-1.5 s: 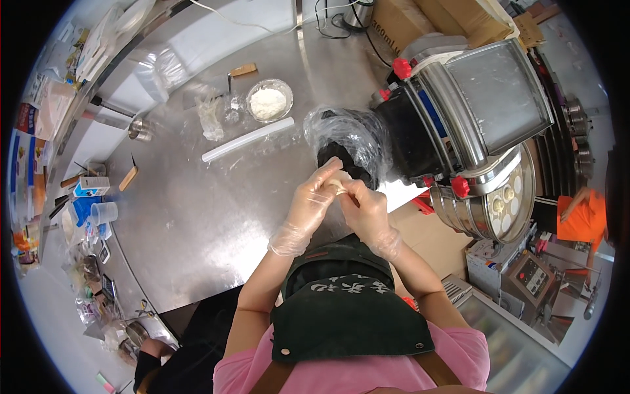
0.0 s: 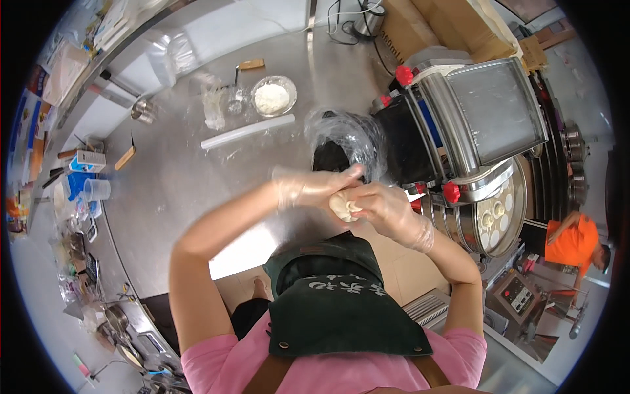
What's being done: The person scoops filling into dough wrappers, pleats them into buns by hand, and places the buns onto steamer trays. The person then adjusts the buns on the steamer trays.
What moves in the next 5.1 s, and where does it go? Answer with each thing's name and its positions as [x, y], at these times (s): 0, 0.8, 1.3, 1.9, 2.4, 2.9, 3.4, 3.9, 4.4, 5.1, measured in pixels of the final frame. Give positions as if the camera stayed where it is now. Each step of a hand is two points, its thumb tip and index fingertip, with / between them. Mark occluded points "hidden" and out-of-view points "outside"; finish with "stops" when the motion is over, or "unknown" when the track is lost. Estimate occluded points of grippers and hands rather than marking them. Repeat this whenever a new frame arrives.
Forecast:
pleated white bun: [344, 205] [372, 202] [392, 196] [336, 209] [333, 231] [400, 243] [479, 264] [491, 245] [511, 208] [506, 203]
left hand: [361, 166]/[372, 202] [371, 163]/[389, 186] [382, 194]/[398, 171] [298, 196]/[354, 180] [307, 190]/[360, 198] [380, 208]/[414, 216] [484, 246]/[486, 244] [493, 219]/[489, 233] [495, 191]/[485, 195] [511, 204]/[507, 194]
right hand: [358, 212]/[355, 201] [381, 205]/[382, 194] [387, 201]/[400, 189] [341, 211]/[348, 202] [322, 247]/[345, 204] [378, 252]/[425, 224] [495, 284]/[494, 258] [482, 249]/[499, 238] [507, 210]/[513, 206] [499, 214]/[504, 207]

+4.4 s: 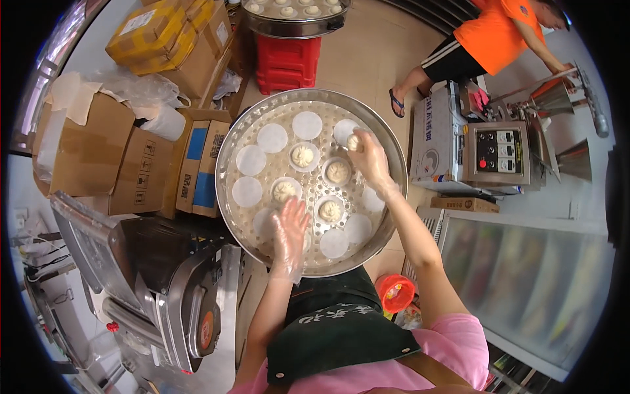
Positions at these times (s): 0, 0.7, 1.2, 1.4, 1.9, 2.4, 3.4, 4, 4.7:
left hand: [270, 214]/[291, 196] [347, 139]/[335, 125] [328, 154]/[310, 140] [313, 196]/[296, 184] [301, 249]/[292, 239] [320, 229]/[312, 222] [394, 203]/[386, 197] [370, 226]/[361, 222] [365, 218]/[347, 218]
right hand: [352, 152]/[355, 134] [358, 150]/[359, 128] [372, 150]/[370, 128] [364, 148]/[358, 145] [395, 177]/[390, 170] [413, 165]/[407, 160] [407, 171]/[399, 168] [395, 179]/[387, 178] [386, 169]/[378, 170]

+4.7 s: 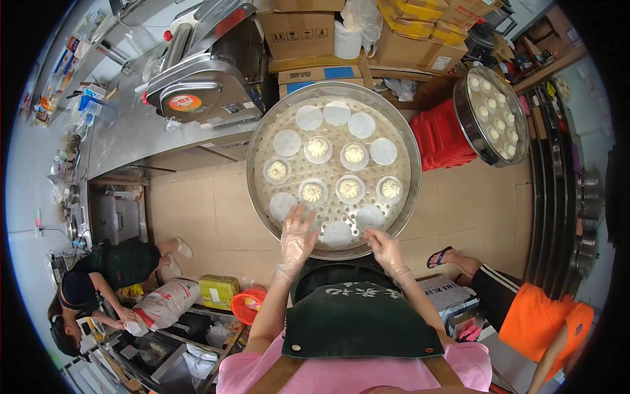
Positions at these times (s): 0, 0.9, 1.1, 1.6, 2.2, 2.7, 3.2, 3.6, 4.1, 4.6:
left hand: [317, 231]/[313, 212] [315, 224]/[302, 201] [288, 232]/[264, 219] [301, 313]/[303, 313] [243, 305]/[248, 302] [297, 326]/[296, 324] [289, 326]/[295, 322] [287, 326]/[295, 323] [285, 322]/[294, 319] [278, 319]/[285, 316]
right hand: [369, 237]/[366, 231] [399, 194]/[398, 180] [396, 194]/[397, 177] [324, 228]/[312, 215] [265, 207]/[259, 201] [265, 196]/[266, 194] [267, 187]/[269, 185] [268, 187]/[271, 185] [267, 187]/[270, 185] [262, 191]/[265, 190]

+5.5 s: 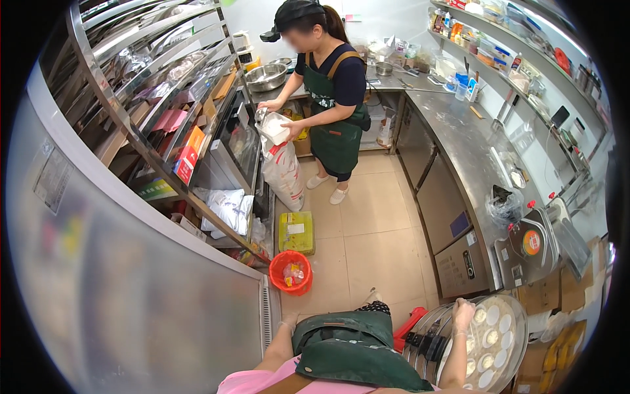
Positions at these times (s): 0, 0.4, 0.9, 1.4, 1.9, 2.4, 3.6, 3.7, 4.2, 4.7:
left hand: [301, 311]/[297, 315] [299, 311]/[297, 314] [299, 311]/[297, 314] [303, 306]/[301, 314] [309, 304]/[305, 309] [309, 305]/[305, 310] [313, 303]/[309, 307] [323, 300]/[318, 303] [368, 304]/[361, 303] [383, 362]/[383, 362]
right hand: [459, 303]/[458, 303] [459, 302]/[458, 302] [459, 302]/[457, 302] [456, 303]/[454, 306] [456, 303]/[455, 305] [457, 304]/[456, 306] [451, 304]/[449, 306] [443, 304]/[438, 308] outside outside

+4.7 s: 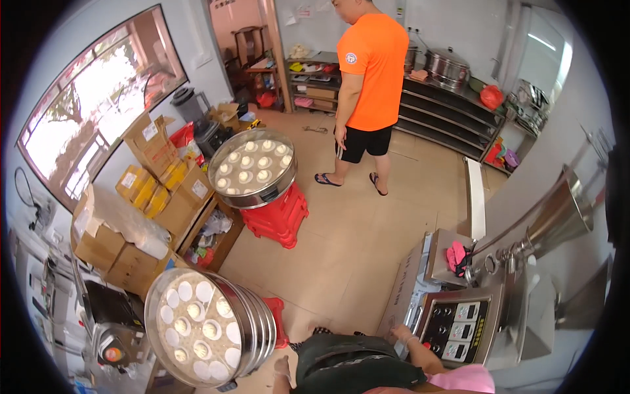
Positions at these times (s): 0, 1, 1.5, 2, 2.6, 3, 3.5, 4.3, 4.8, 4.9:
left hand: [288, 360]/[288, 358] [301, 259]/[299, 260] [314, 222]/[316, 231] [309, 185]/[309, 193] [307, 144]/[308, 149] [308, 140]/[310, 146] [306, 149]/[310, 153] [315, 149]/[317, 156] [325, 163]/[328, 168] [330, 164]/[331, 169]
right hand: [390, 332]/[391, 332] [406, 275]/[409, 275] [395, 176]/[395, 179] [387, 174]/[388, 177] [375, 132]/[376, 132] [353, 119]/[354, 121] [360, 120]/[361, 123] [320, 113]/[321, 115] [326, 117]/[328, 118] [320, 114]/[322, 115]

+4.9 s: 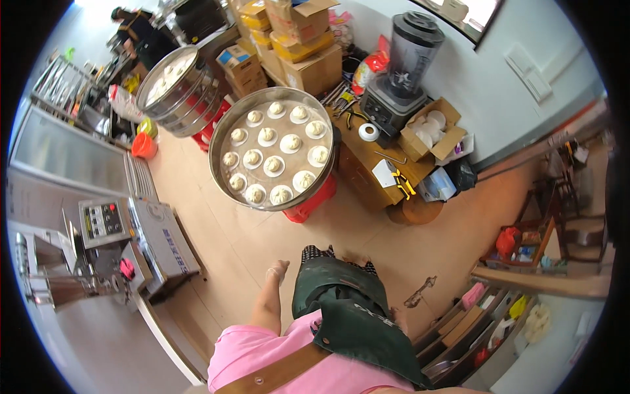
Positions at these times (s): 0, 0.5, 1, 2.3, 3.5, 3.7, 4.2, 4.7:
left hand: [289, 266]/[287, 265] [296, 285]/[297, 284] [279, 286]/[281, 289] [323, 303]/[329, 303] [323, 291]/[329, 292] [324, 290]/[330, 291] [324, 298]/[332, 297] [301, 291]/[306, 292]
right hand: [394, 307]/[389, 308] [402, 255]/[407, 244] [296, 175]/[295, 158] [260, 169]/[251, 158] [255, 163]/[242, 153] [257, 201]/[239, 195] [275, 231]/[268, 230] [305, 161]/[299, 153]

